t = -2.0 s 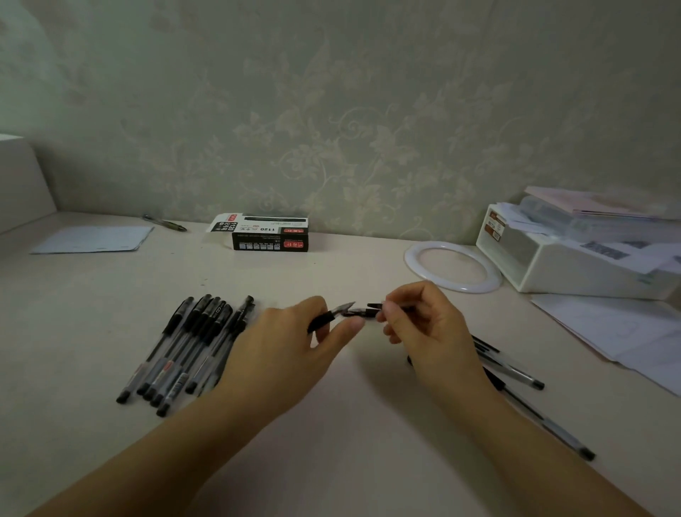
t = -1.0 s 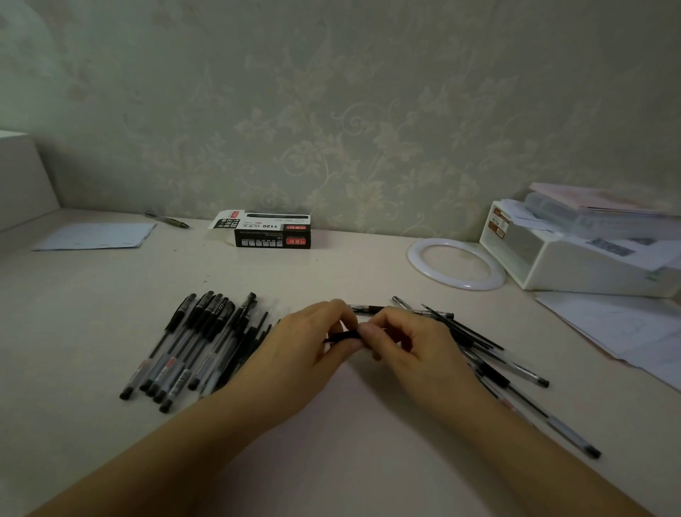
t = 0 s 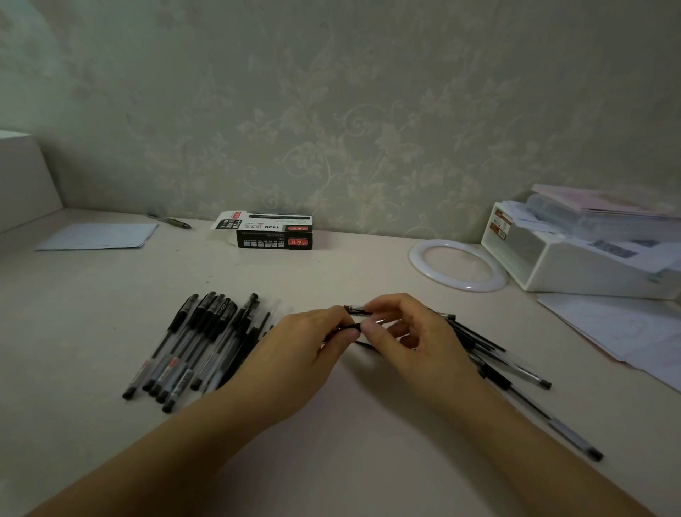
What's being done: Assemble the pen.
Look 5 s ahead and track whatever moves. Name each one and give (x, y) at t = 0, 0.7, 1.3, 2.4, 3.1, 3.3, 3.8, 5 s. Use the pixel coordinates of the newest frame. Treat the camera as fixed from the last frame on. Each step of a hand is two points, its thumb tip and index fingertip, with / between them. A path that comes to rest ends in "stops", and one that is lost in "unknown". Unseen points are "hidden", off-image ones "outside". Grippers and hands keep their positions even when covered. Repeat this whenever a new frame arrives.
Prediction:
gel pen with black grip: (336, 333) (341, 318) (341, 321) (285, 316) (286, 319) (297, 313) (327, 319) (346, 321)
silver pen nose cone: (372, 324) (382, 317) hidden (367, 356) stops
thin black ink refill: hidden (359, 310) (364, 312) (432, 309) (455, 320) (485, 330) stops
thin black ink refill: hidden hidden hidden hidden (294, 320) (306, 314) (369, 323) (436, 292)
capped black gel pen: (360, 311) (360, 311) (360, 311) (360, 311) (393, 316) (428, 312) stops
left hand: (359, 329)/(359, 339) (346, 320)/(369, 304) (347, 323)/(374, 301) (310, 332)/(281, 310) (280, 315)/(271, 318) (298, 304)/(283, 312) (348, 316)/(345, 345) (350, 317)/(368, 317)
right hand: (364, 323)/(362, 314) (380, 318)/(384, 315) (357, 337)/(359, 327) (438, 312)/(432, 310) (434, 304)/(431, 292) (375, 316)/(368, 307) (353, 325)/(356, 317) (409, 287)/(389, 295)

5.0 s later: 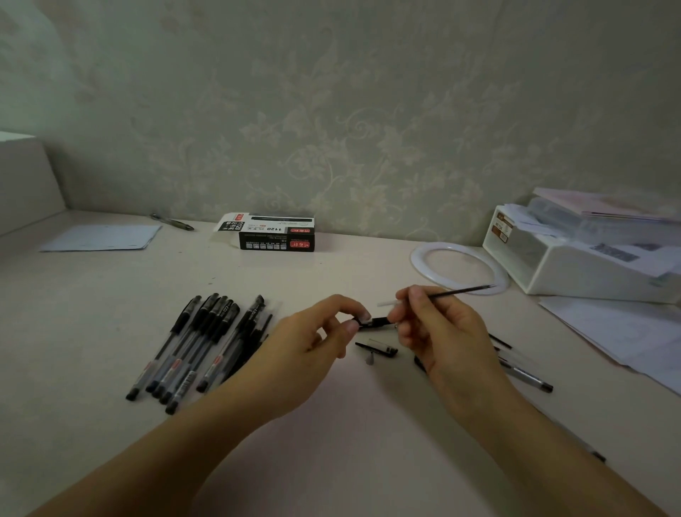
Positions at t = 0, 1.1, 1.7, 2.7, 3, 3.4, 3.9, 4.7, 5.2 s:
gel pen with black grip: (349, 324) (341, 329) (356, 324) (347, 329) (352, 338) (351, 333) (332, 347) stops
silver pen nose cone: (369, 358) (369, 358) hidden (375, 322) (367, 327) (367, 328) (370, 341) stops
thin black ink refill: (438, 295) (399, 302) (372, 315) (359, 326) hidden hidden hidden hidden hidden
left hand: (353, 319)/(371, 320) (363, 325)/(368, 316) (358, 325)/(370, 313) (346, 327)/(370, 319) (355, 334)/(377, 331) (359, 335)/(374, 327) (363, 347)/(369, 343) stops
right hand: (411, 290)/(392, 298) (355, 327)/(359, 313) (374, 348)/(362, 335) (383, 326)/(376, 322) (371, 328)/(367, 320) (373, 329)/(370, 321) (369, 322)/(375, 350) (372, 321)/(382, 361) (373, 318)/(383, 360)

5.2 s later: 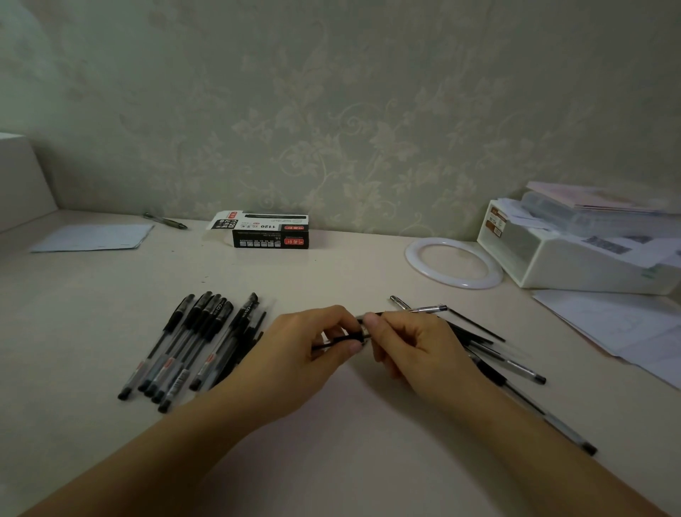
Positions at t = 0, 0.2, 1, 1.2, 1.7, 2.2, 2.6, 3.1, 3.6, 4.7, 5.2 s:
gel pen with black grip: (325, 343) (320, 340) (305, 323) (308, 329) (311, 339) (318, 343) (325, 336) (328, 333) (320, 318) (253, 304) (198, 336)
clear pen cap with black clip: (361, 343) (361, 343) (360, 342) (361, 349) (355, 333) (363, 335) (360, 336) (361, 334) (364, 310) hidden (227, 296)
silver pen nose cone: (365, 337) (359, 330) (346, 301) (350, 308) (346, 331) hidden hidden hidden hidden hidden hidden
left hand: (359, 342)/(365, 339) (353, 337)/(360, 336) (334, 314)/(337, 311) (337, 319)/(339, 318) (338, 332)/(351, 323) (349, 344)/(351, 336) (345, 338)/(354, 337) (345, 334)/(353, 336) (337, 316)/(339, 311) (264, 297)/(252, 282) (332, 331)/(330, 329)
right hand: (365, 314)/(376, 355) (359, 321)/(361, 339) (358, 343)/(347, 315) (361, 343)/(349, 328) (361, 329)/(360, 329) (352, 342)/(351, 331) (359, 339)/(352, 335) (359, 339)/(352, 334) (352, 325)/(358, 286) (394, 330)/(415, 325) (393, 326)/(414, 319)

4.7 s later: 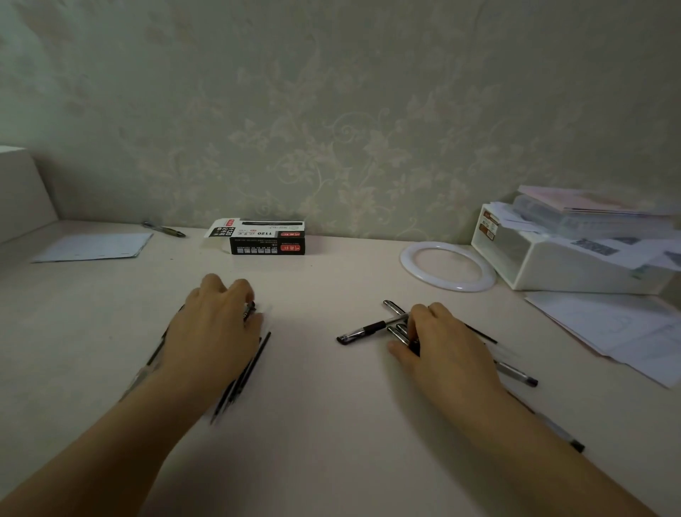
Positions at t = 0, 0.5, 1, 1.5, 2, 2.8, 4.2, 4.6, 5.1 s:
gel pen with black grip: (249, 310) (195, 342) stops
gel pen with black grip: hidden hidden hidden (417, 394) (344, 342) hidden (321, 344) (342, 335) (323, 344)
left hand: (260, 304)/(249, 288) (326, 336)/(325, 333) (327, 339)/(326, 340) (345, 342)/(340, 352) (346, 349)/(341, 359) (360, 332)/(320, 362) (346, 342)/(344, 345) (348, 335)/(344, 352) (348, 343)/(344, 347)
right hand: (388, 334)/(408, 328) (386, 330)/(406, 323) (389, 343)/(413, 346) (367, 308)/(373, 317) (348, 337)/(347, 344) (357, 314)/(343, 335) (352, 329)/(351, 343) (354, 332)/(352, 336) (354, 326)/(353, 339)

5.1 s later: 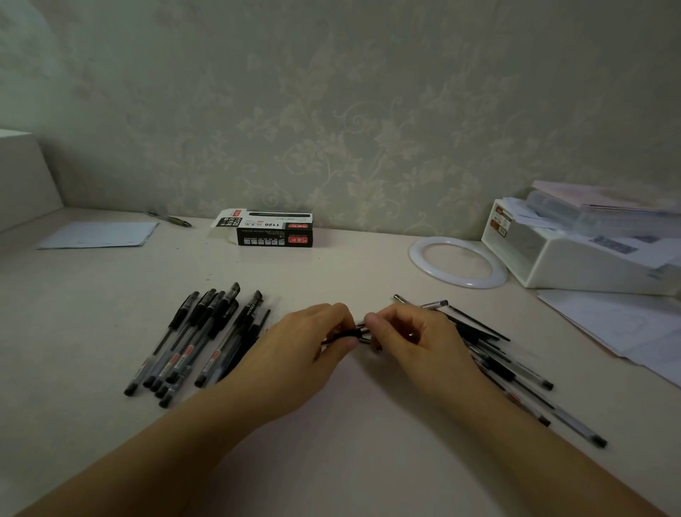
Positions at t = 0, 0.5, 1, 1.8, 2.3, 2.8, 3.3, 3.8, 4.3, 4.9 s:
gel pen with black grip: (333, 338) (334, 340) (333, 338) (345, 329) (340, 324) (331, 325) (332, 317) (331, 317) (262, 298) (267, 317)
silver pen nose cone: (365, 330) (366, 333) (365, 330) (373, 323) (377, 329) (380, 335) (384, 341) stops
thin black ink refill: hidden hidden hidden (364, 325) (364, 317) (373, 308) (451, 291) (439, 310) hidden hidden
left hand: (359, 337)/(355, 341) (359, 339)/(358, 346) (357, 336)/(356, 342) (356, 329)/(371, 321) (346, 321)/(367, 312) (355, 315)/(379, 301) (348, 313)/(366, 298) (344, 310)/(363, 300) (289, 310)/(260, 293) (268, 310)/(258, 317)
right hand: (365, 320)/(364, 333) (365, 320)/(364, 327) (366, 321)/(365, 328) (376, 317)/(374, 319) (382, 338)/(372, 336) (366, 310)/(356, 310) (469, 258)/(461, 261) (446, 307)/(443, 309) (415, 310)/(413, 301) (403, 316)/(398, 309)

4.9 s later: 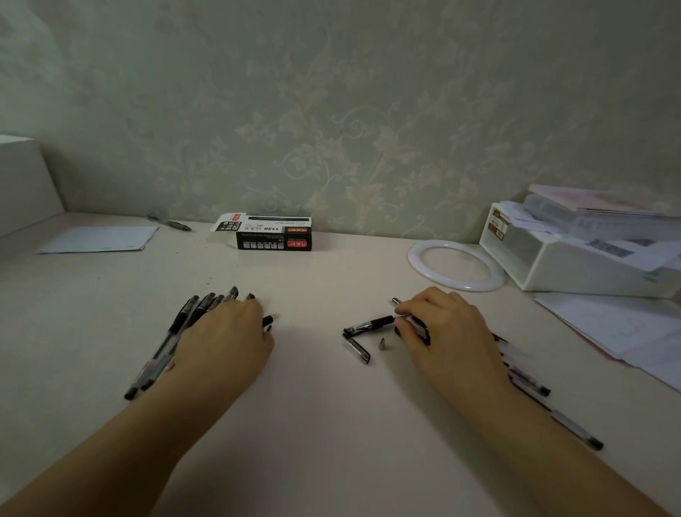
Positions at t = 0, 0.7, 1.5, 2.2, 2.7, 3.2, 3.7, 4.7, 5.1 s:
gel pen with black grip: (266, 321) (327, 300) (328, 327) (335, 326) (336, 316) (330, 342) (320, 335) (325, 331) (327, 327)
silver pen nose cone: (382, 344) (382, 344) (382, 344) (382, 344) hidden hidden hidden hidden (361, 329)
thin black ink refill: hidden (334, 333) (403, 297) (399, 301) (356, 301) (366, 325) (351, 315) (350, 310) (356, 308)
left hand: (267, 314)/(257, 321) (342, 307)/(348, 337) (342, 319)/(362, 308) (350, 319)/(368, 314) (348, 315)/(360, 289) (358, 335)/(371, 323) (345, 324)/(355, 315) (352, 329)/(359, 335) (354, 322)/(361, 338)
right hand: (401, 319)/(396, 312) (329, 347)/(330, 330) (423, 283)/(403, 293) (419, 285)/(399, 297) (349, 330)/(351, 334) (354, 354)/(350, 345) (356, 344)/(356, 334) (357, 329)/(354, 307) (354, 336)/(355, 326)

